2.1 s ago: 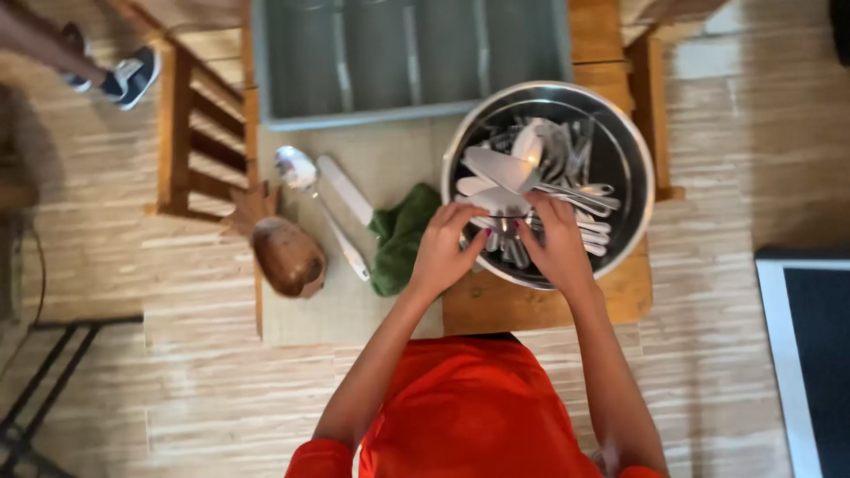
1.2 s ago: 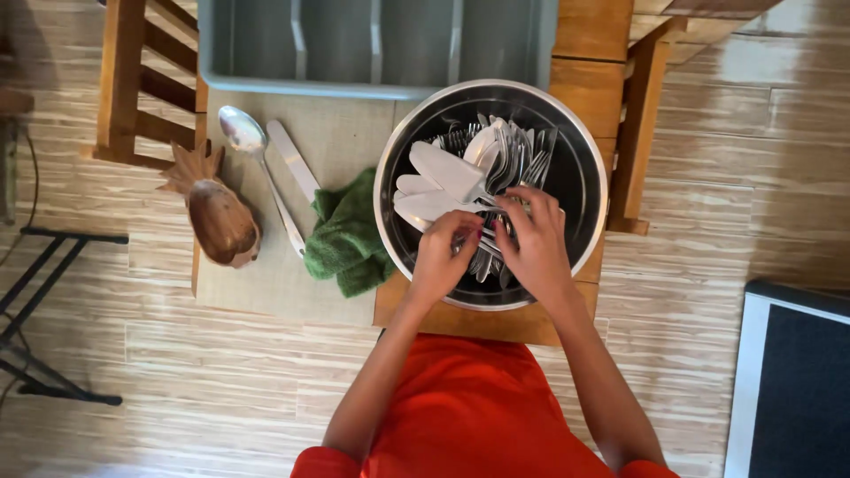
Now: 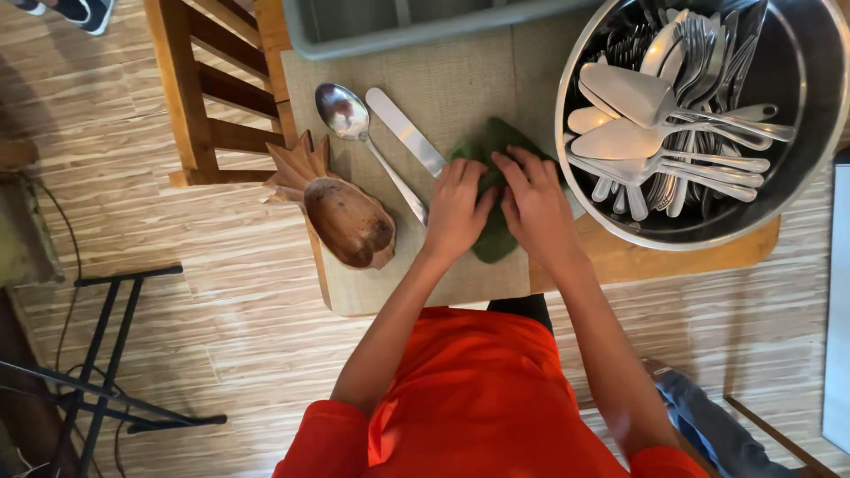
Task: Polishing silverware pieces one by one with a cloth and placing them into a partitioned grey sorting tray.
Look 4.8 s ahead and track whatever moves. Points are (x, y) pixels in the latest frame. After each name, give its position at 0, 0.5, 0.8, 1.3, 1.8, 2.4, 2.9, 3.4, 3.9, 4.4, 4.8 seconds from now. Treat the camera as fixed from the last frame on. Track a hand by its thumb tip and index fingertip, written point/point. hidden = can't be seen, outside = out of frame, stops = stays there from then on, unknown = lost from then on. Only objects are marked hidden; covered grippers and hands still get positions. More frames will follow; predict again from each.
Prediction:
green cloth: (495, 186) (467, 166) (537, 231) (725, 228) (849, 211) (827, 214) (759, 193) (722, 175) (729, 171) (749, 166) (710, 157)
left hand: (492, 191)/(485, 172) (470, 171)/(450, 143) (540, 200)/(522, 177) (723, 226)/(769, 187) (808, 233)/outside (711, 198)/(727, 161) (665, 150)/(654, 128) (599, 131)/(624, 83) (595, 134)/(618, 83) (627, 122)/(627, 119) (627, 130)/(632, 124)
right hand: (507, 192)/(496, 155) (493, 171)/(495, 154) (585, 186)/(603, 184) (761, 211)/(763, 186) outside (731, 189)/(740, 170) (671, 140)/(687, 149) (608, 129)/(623, 84) (614, 132)/(634, 91) (654, 120)/(660, 97) (741, 98)/(757, 88)

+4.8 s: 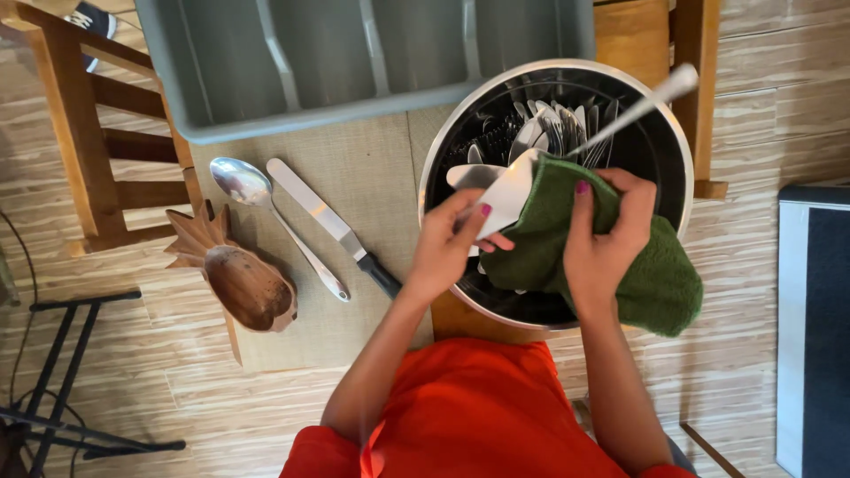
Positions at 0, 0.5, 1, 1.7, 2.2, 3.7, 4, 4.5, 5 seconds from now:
green cloth: (564, 242) (655, 272) (683, 276) (701, 264) (694, 240) (480, 265) (447, 274) (459, 272) (463, 268)
steel cake server: (521, 182) (547, 223) (590, 170) (623, 152) (595, 140) (375, 164) (344, 170) (348, 185) (358, 172)
left hand: (487, 210)/(498, 199) (531, 249)/(539, 233) (553, 232)/(558, 207) (586, 223)/(587, 202) (569, 216)/(565, 185) (405, 250)/(386, 222) (373, 247)/(352, 217) (368, 266)/(357, 233) (358, 250)/(357, 207)
right hand: (586, 188)/(599, 180) (581, 217)/(581, 190) (580, 248)/(583, 210) (623, 218)/(619, 180) (589, 223)/(582, 186) (382, 207)/(358, 189) (347, 246)/(311, 227) (350, 212)/(316, 192) (363, 222)/(329, 200)

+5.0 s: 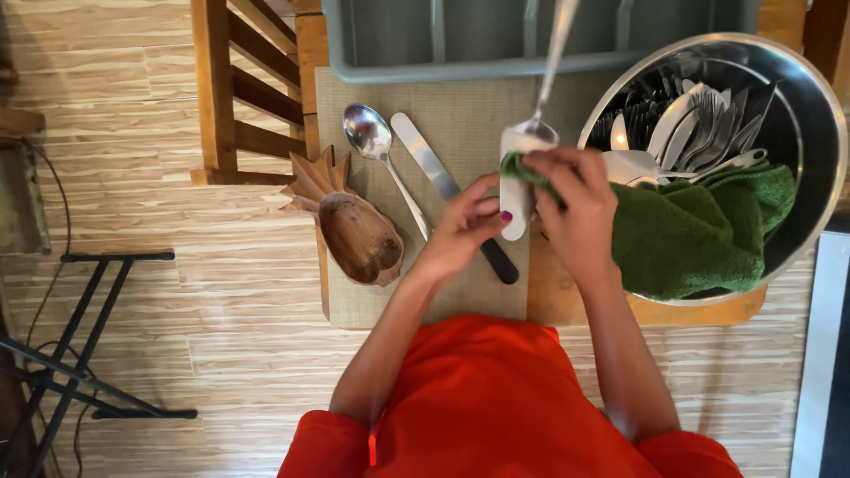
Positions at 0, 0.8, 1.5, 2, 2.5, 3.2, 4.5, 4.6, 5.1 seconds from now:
green cloth: (677, 232) (690, 225) (659, 223) (651, 228) (669, 229) (654, 223) (662, 230) (661, 226) (669, 228)
steel cake server: (529, 143) (491, 176) (509, 147) (507, 159) (524, 163) (516, 143) (509, 178) (516, 183) (531, 189)
left hand: (509, 219)/(515, 178) (486, 214)/(500, 180) (482, 169)/(503, 215) (466, 177)/(497, 201) (503, 180)/(522, 220) (502, 160)/(505, 161) (510, 184)/(506, 198) (516, 189)/(514, 203) (525, 200)/(515, 212)
right hand: (541, 188)/(529, 159) (576, 154)/(578, 140) (515, 184)/(510, 168) (491, 233)/(485, 218) (534, 183)/(536, 145) (518, 226)/(509, 212) (598, 162)/(578, 159) (581, 175)/(559, 167) (553, 176)/(559, 158)

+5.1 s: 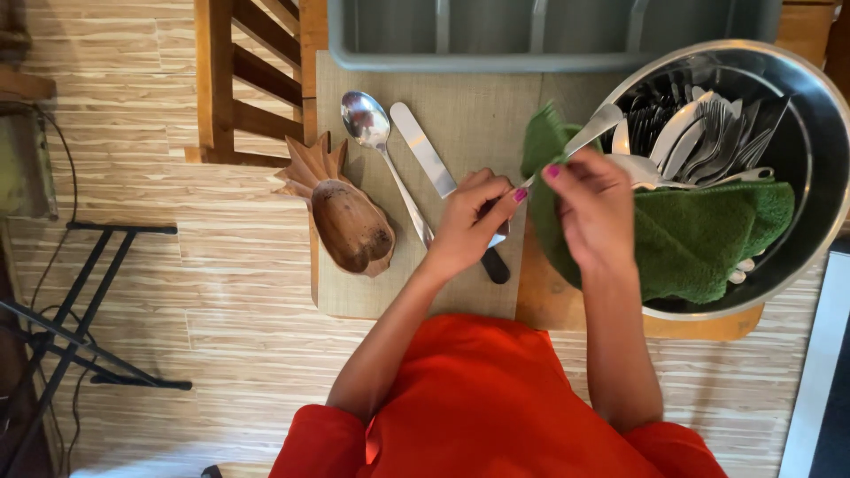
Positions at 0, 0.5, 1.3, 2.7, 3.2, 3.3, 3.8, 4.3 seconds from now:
green cloth: (671, 236) (630, 235) (630, 235) (630, 235) (630, 235) (630, 235) (630, 235) (646, 274)
steel cake server: (525, 187) (530, 188) (631, 119) (606, 23) (609, 22) (615, 17) (635, 28) (635, 28)
left hand: (518, 198)/(508, 210) (565, 179)/(555, 181) (723, 51)/(715, 42) (662, 33)/outside (653, 40)/(663, 9) (662, 31)/(670, 1) (713, 107)/(724, 86) (645, 234)/(643, 214)
right hand: (551, 175)/(558, 156) (642, 152)/(651, 141) (738, 42)/(722, 44) (643, 26)/(647, 5) (644, 39)/outside (653, 37)/outside (725, 115)/(731, 84) (652, 225)/(648, 192)

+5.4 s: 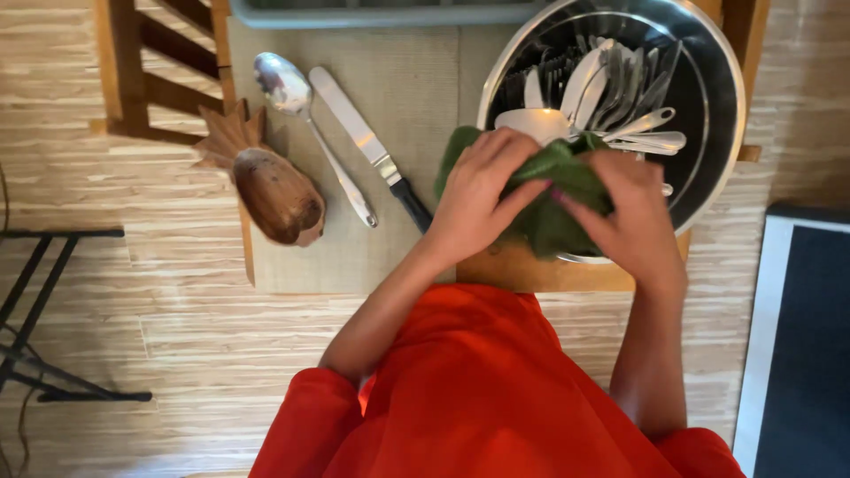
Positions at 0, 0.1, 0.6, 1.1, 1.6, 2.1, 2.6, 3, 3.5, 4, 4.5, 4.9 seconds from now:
green cloth: (547, 193) (548, 179) (392, 141) (395, 127) (395, 127) (395, 127) (395, 127) (395, 127) (395, 127) (443, 96) (422, 87) (437, 97)
steel cake server with hole in handle: (542, 126) (542, 126) (542, 126) (542, 126) (542, 126) (555, 134) (570, 123) (505, 87) (401, 108) (403, 124) (395, 100) (420, 132)
left hand: (541, 183)/(538, 155) (525, 164)/(513, 127) (357, 152)/(326, 123) (410, 131)/(404, 110) (550, 181)/(564, 142) (556, 184)/(572, 140) (548, 125)/(531, 104) (497, 113)/(500, 113) (373, 113)/(375, 127) (373, 129)/(371, 127) (368, 118)/(379, 115) (387, 134)/(392, 145)
right hand: (559, 196)/(573, 165) (558, 167)/(579, 146) (386, 153)/(384, 120) (464, 135)/(454, 92) (563, 192)/(569, 127) (576, 176)/(590, 139) (605, 131)/(610, 122) (515, 98)/(518, 78) (415, 101)/(398, 78) (446, 69)/(458, 64) (403, 141)/(389, 119) (413, 94)/(415, 63)

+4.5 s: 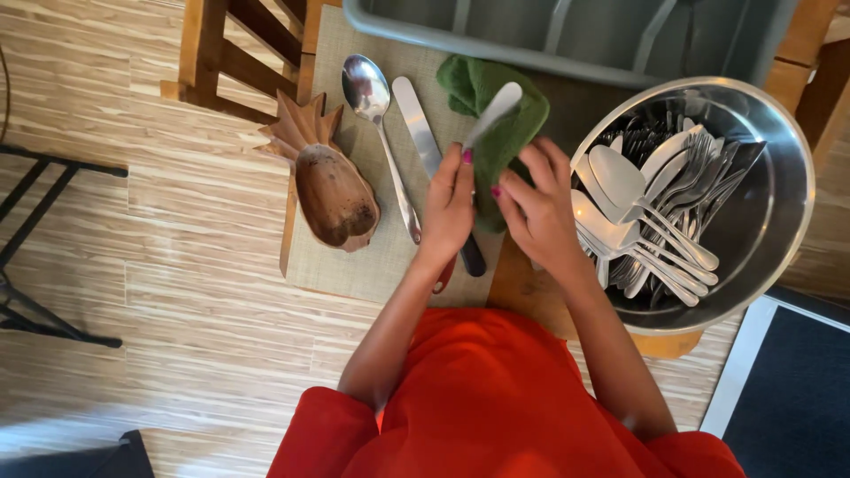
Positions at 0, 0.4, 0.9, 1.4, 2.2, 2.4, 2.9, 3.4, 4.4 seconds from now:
green cloth: (502, 130) (513, 143) (549, 155) (517, 147) (518, 162) (512, 161) (520, 150) (524, 149) (517, 185)
steel cake server with hole in handle: (475, 137) (494, 174) (500, 186) (523, 190) (525, 149) (522, 137) (518, 157) (520, 151) (504, 124)
left hand: (468, 159)/(475, 157) (487, 181)/(486, 191) (482, 185)/(474, 201) (506, 187)/(497, 199) (499, 188)/(498, 200) (501, 180)/(503, 189) (503, 192)/(496, 209) (504, 182)/(496, 200) (494, 161)/(494, 187)
right hand: (501, 192)/(495, 170) (525, 154)/(534, 125) (604, 145)/(604, 128) (579, 156)/(590, 141) (565, 145)/(567, 130) (536, 163)/(537, 154) (563, 134)/(562, 125) (568, 130)/(570, 119) (541, 174)/(536, 168)

